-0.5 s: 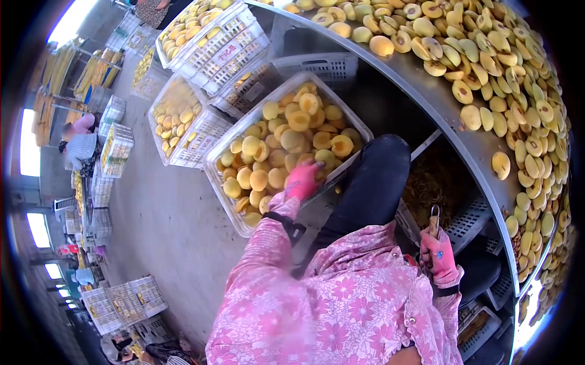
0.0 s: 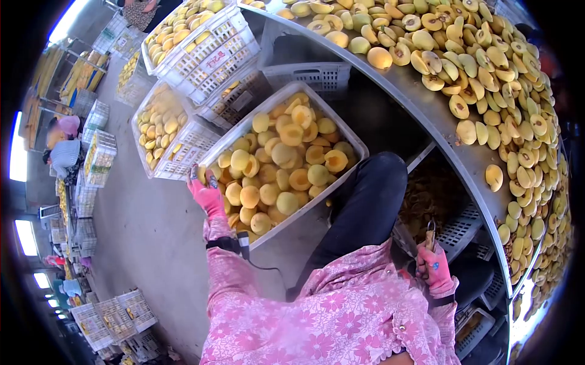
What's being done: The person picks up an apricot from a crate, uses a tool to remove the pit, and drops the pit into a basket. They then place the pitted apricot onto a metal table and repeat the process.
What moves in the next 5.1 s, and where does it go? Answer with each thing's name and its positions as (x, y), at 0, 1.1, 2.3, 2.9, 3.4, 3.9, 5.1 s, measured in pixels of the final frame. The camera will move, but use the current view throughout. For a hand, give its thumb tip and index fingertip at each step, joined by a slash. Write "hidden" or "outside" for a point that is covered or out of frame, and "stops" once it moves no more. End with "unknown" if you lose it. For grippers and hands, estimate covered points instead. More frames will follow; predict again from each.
metal pitting tool: (431, 236) (424, 235) (445, 245) (443, 243) (436, 238) (430, 239) (425, 240)
left hand: (217, 176)/(204, 168) (227, 224)/(225, 212) (306, 123)/(305, 113) (347, 151)/(347, 132) (265, 127)/(257, 110) (234, 149)/(226, 140) (209, 171)/(197, 164)
right hand: (421, 249)/(423, 250) (415, 247)/(416, 247) (436, 256)/(435, 255) (433, 254)/(433, 252) (428, 249)/(428, 247) (423, 247)/(423, 247) (417, 250)/(416, 250)

